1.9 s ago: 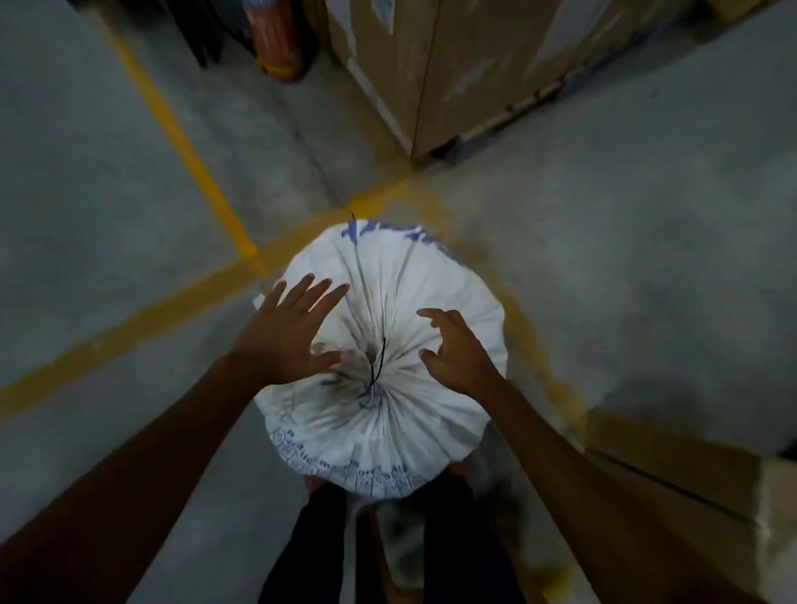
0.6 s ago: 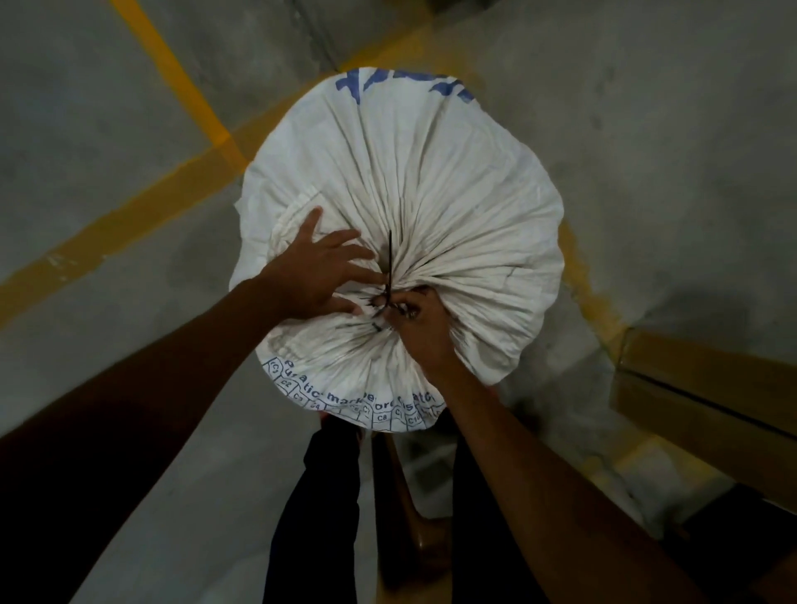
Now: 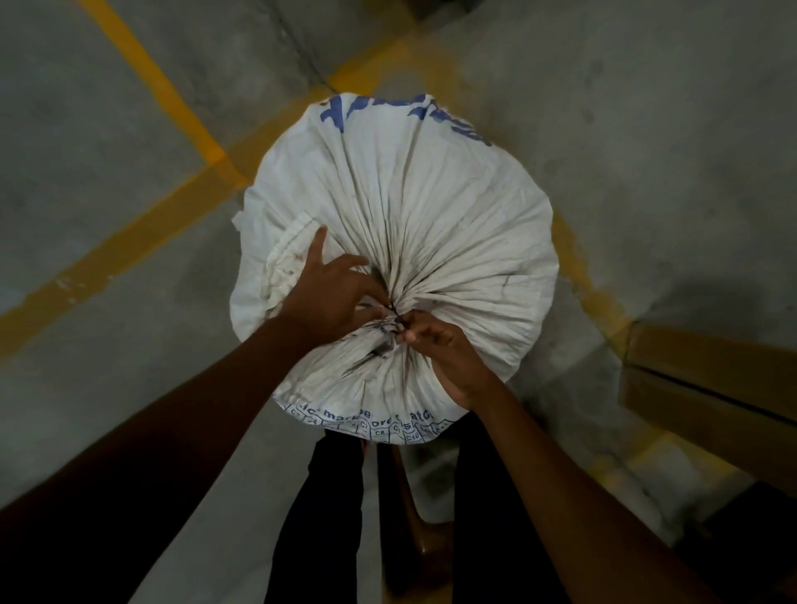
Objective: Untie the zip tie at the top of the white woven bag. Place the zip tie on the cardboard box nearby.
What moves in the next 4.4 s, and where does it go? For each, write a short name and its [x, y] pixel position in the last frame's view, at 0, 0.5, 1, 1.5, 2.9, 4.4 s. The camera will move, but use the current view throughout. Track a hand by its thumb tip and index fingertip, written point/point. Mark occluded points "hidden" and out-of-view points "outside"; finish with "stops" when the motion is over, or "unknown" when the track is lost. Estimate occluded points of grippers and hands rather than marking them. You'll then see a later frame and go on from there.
black zip tie: [392, 310] [385, 280] [382, 244] [457, 239] outside outside
left hand: [384, 307]/[381, 305] [376, 270]/[372, 267] [376, 221]/[372, 222] [416, 212]/[414, 211] outside outside
right hand: [404, 335]/[400, 338] [422, 343]/[410, 324] [380, 260]/[380, 258] [495, 280]/[481, 259] outside outside

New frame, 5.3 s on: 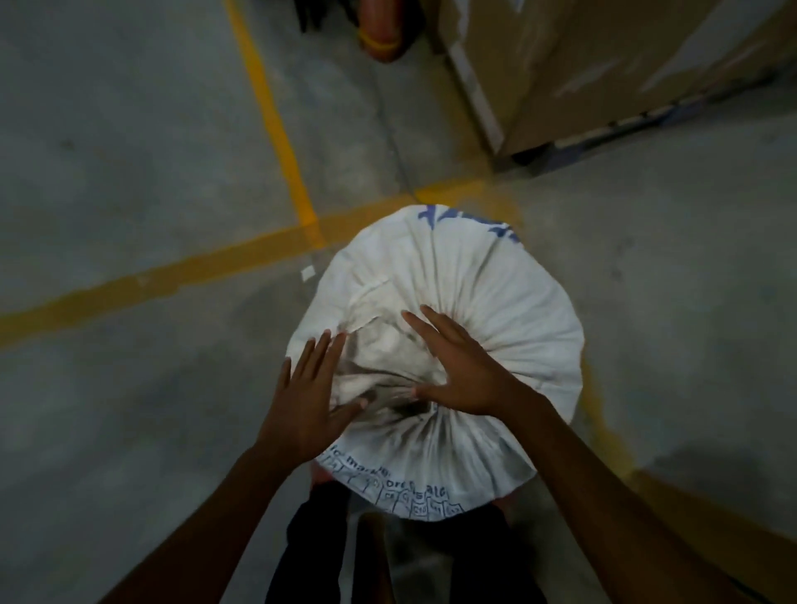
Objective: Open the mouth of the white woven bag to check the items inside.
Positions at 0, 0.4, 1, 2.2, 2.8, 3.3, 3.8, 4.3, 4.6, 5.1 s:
white woven bag: [436, 361] [453, 358] [457, 358] [437, 358] [426, 358] [423, 357] [423, 361] [426, 359] [426, 352] [418, 351]
left hand: [367, 396]/[340, 332] [328, 396]/[300, 334] [309, 386]/[286, 330] [405, 386]/[387, 361] [453, 414]/[448, 388] [453, 433]/[432, 419] [446, 449]/[409, 427] [445, 423]/[419, 340] [433, 358]/[394, 288] [437, 393]/[431, 353]
right hand: [410, 391]/[408, 312] [351, 380]/[339, 324] [345, 399]/[342, 347] [453, 430]/[458, 379] [488, 427]/[485, 389] [507, 440]/[510, 391] [498, 446]/[496, 393] [498, 402]/[503, 337] [502, 347]/[522, 295] [495, 383]/[469, 376]

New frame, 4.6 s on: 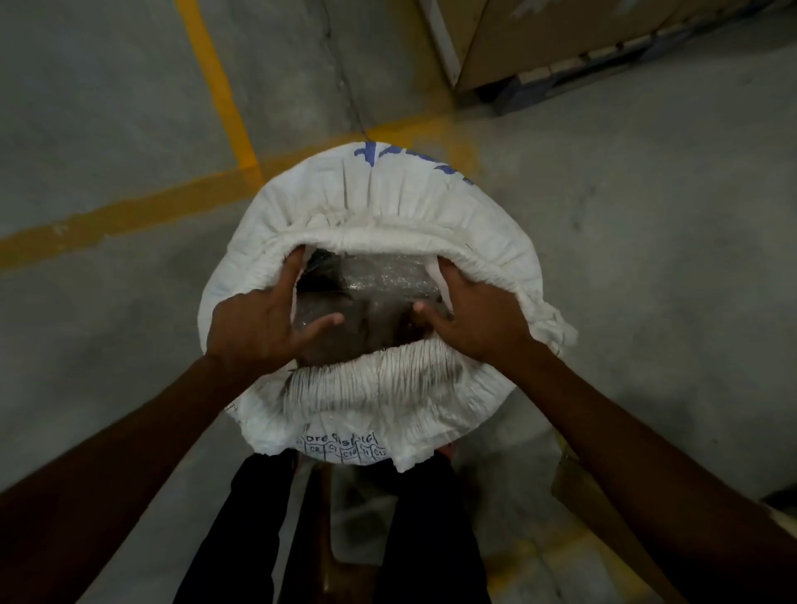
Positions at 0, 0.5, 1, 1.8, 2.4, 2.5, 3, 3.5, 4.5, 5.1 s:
white woven bag: [376, 306] [370, 305] [374, 315] [366, 305] [361, 297] [363, 298] [371, 294] [367, 299] [364, 306] [364, 310]
left hand: [337, 314]/[295, 237] [349, 350]/[348, 309] [355, 431]/[345, 414] [345, 274]/[326, 263] [328, 169]/[306, 202] [321, 178]/[308, 208] [340, 192]/[319, 212] [340, 232]/[313, 209] [310, 427]/[318, 399] [286, 412]/[287, 407]
right hand: [417, 302]/[443, 245] [415, 339]/[391, 331] [437, 436]/[434, 399] [385, 274]/[403, 265] [404, 155]/[397, 161] [400, 146]/[397, 158] [388, 179]/[403, 174] [409, 268]/[427, 250] [423, 394]/[416, 370] [440, 395]/[452, 405]

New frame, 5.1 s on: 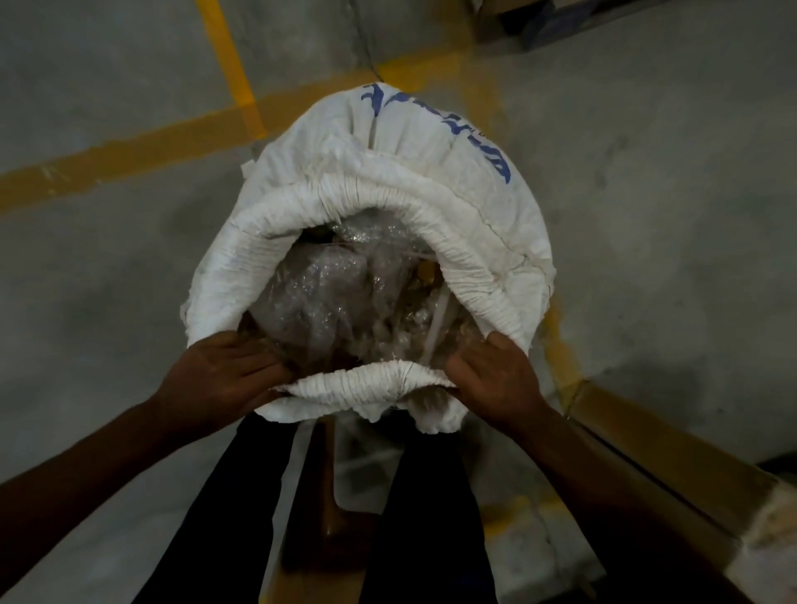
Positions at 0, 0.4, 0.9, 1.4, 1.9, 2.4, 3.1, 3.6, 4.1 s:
left hand: [286, 367]/[287, 362] [308, 401]/[286, 382] [300, 405]/[274, 399] [314, 312]/[263, 268] [304, 258]/[268, 257] [272, 196]/[279, 197] [239, 133]/[271, 149] [277, 197]/[245, 203] [310, 253]/[277, 251]
right hand: [448, 355]/[462, 366] [413, 396]/[450, 390] [441, 380]/[458, 395] [431, 305]/[461, 288] [409, 258]/[442, 268] [543, 147]/[482, 178] [538, 158]/[477, 170] [487, 203]/[472, 218] [428, 248]/[431, 264]

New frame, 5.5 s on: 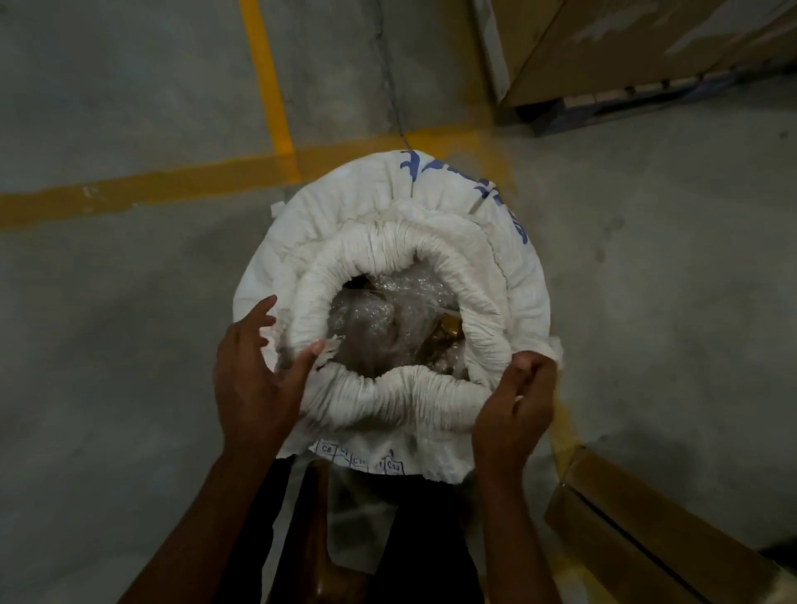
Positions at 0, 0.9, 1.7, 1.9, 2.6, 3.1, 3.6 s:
white woven bag: [394, 318] [381, 294] [396, 274] [392, 278] [392, 319] [390, 329] [392, 335]
left hand: [320, 341]/[274, 301] [336, 190]/[328, 160] [342, 165]/[330, 101] [339, 179]/[327, 116] [335, 427]/[316, 444] [308, 528]/[318, 478] [301, 562]/[296, 503]
right hand: [528, 356]/[509, 363] [448, 183]/[458, 161] [472, 134]/[460, 98] [470, 147]/[454, 112] [424, 401]/[442, 428] [452, 488]/[432, 465] [454, 520]/[447, 504]

